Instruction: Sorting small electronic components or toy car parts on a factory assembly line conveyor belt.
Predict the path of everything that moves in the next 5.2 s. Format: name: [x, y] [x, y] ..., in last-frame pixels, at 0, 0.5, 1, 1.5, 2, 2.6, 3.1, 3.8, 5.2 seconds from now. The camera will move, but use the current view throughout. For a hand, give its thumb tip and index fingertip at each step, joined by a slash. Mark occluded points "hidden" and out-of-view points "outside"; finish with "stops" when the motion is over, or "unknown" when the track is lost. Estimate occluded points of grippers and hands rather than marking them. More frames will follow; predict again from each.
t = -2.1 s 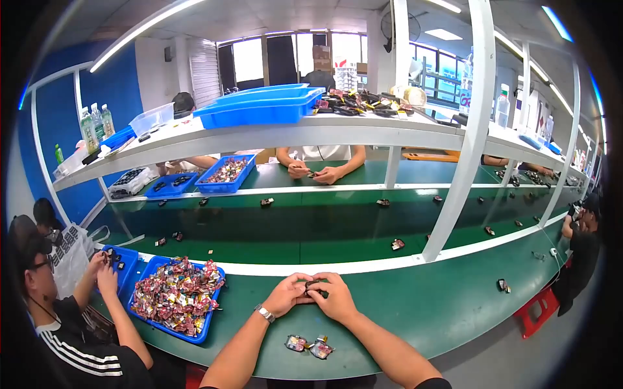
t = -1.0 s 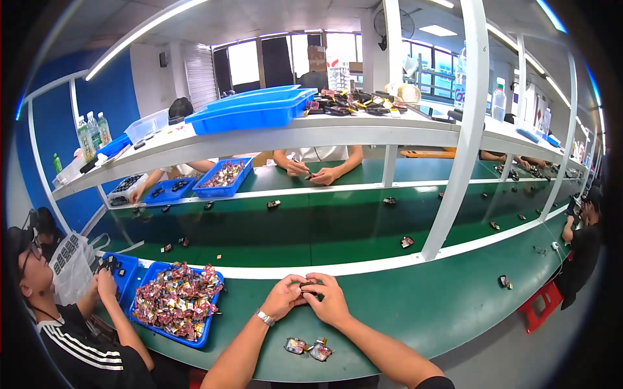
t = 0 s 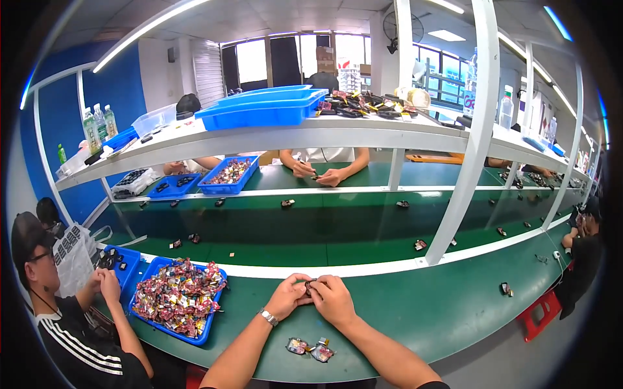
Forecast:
small black casing with red circuit board: [311, 287] [315, 285] [341, 265] [367, 247] stops
small black casing with red circuit board: [298, 345] [298, 345] [298, 345] [298, 345] [305, 297] [312, 291] [312, 288] [312, 292] [312, 295]
right hand: [313, 290]/[313, 285] [314, 288]/[315, 281] [340, 257]/[343, 255] [300, 314]/[311, 307] [312, 306]/[303, 285] [316, 293]/[317, 287] [318, 294]/[316, 289] [318, 297]/[316, 294] [316, 296]/[314, 294]

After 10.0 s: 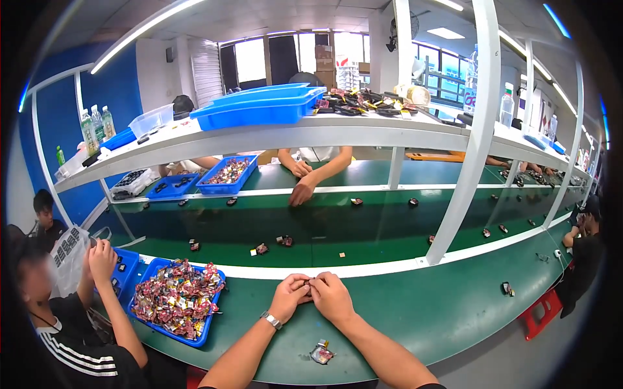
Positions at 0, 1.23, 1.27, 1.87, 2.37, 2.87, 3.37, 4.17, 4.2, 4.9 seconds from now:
small black casing with red circuit board: [311, 286] [338, 251] [338, 249] [392, 242] stops
small black casing with red circuit board: [284, 240] [284, 240] [284, 240] [275, 254] [299, 295] [310, 290] [312, 292] [312, 289] stops
right hand: [313, 287]/[313, 283] [348, 249]/[352, 246] [348, 248]/[354, 244] [311, 265]/[316, 244] [320, 301]/[311, 283] [317, 299]/[314, 292] [313, 300]/[313, 296] [309, 296]/[307, 290] stops

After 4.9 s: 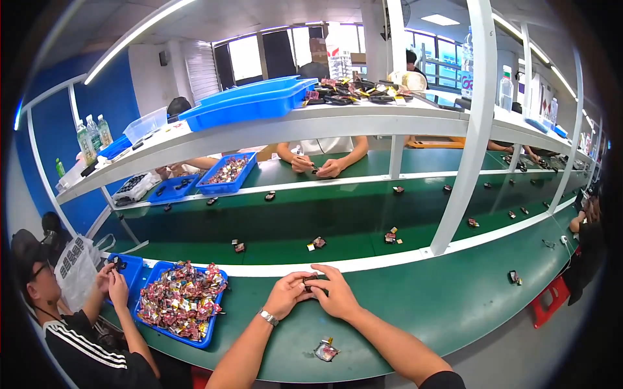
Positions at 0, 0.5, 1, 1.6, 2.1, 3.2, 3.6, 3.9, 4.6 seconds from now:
small black casing with red circuit board: [311, 283] [304, 285] [306, 286] [352, 244] hidden [393, 238] stops
small black casing with red circuit board: [317, 243] [317, 243] [317, 243] [317, 243] [314, 245] [262, 298] [235, 297] [255, 296] [280, 295]
left hand: [304, 284]/[309, 275] [303, 284]/[309, 275] [308, 284]/[313, 277] [307, 283]/[311, 279] [322, 293]/[324, 288] [304, 287]/[311, 278] [307, 287]/[311, 278] stops
right hand: [313, 291]/[309, 283] [311, 287]/[310, 281] [312, 286]/[312, 280] [359, 239]/[362, 236] [344, 246]/[348, 233] [315, 291]/[311, 281] [315, 293]/[316, 288] [316, 295]/[316, 290] [315, 297]/[313, 293]

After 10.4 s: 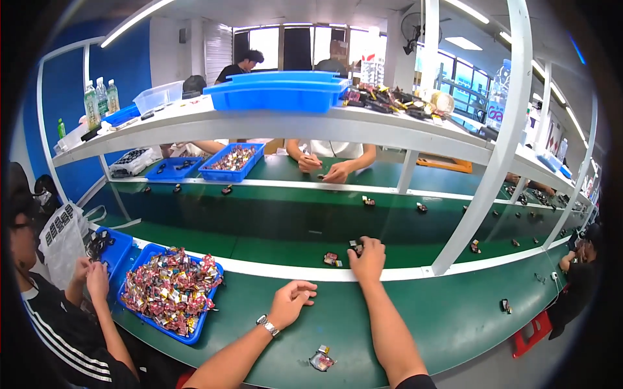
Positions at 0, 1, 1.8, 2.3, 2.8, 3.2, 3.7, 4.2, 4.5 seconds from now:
small black casing with red circuit board: [357, 247] [309, 302] [314, 298] [316, 301] [321, 302] [318, 301] [319, 300] [327, 298] [325, 298]
right hand: [348, 253]/[363, 239] [323, 299]/[319, 280] [319, 298]/[316, 293] [318, 301]/[317, 297] [314, 301]/[314, 298] [312, 300]/[310, 294] stops

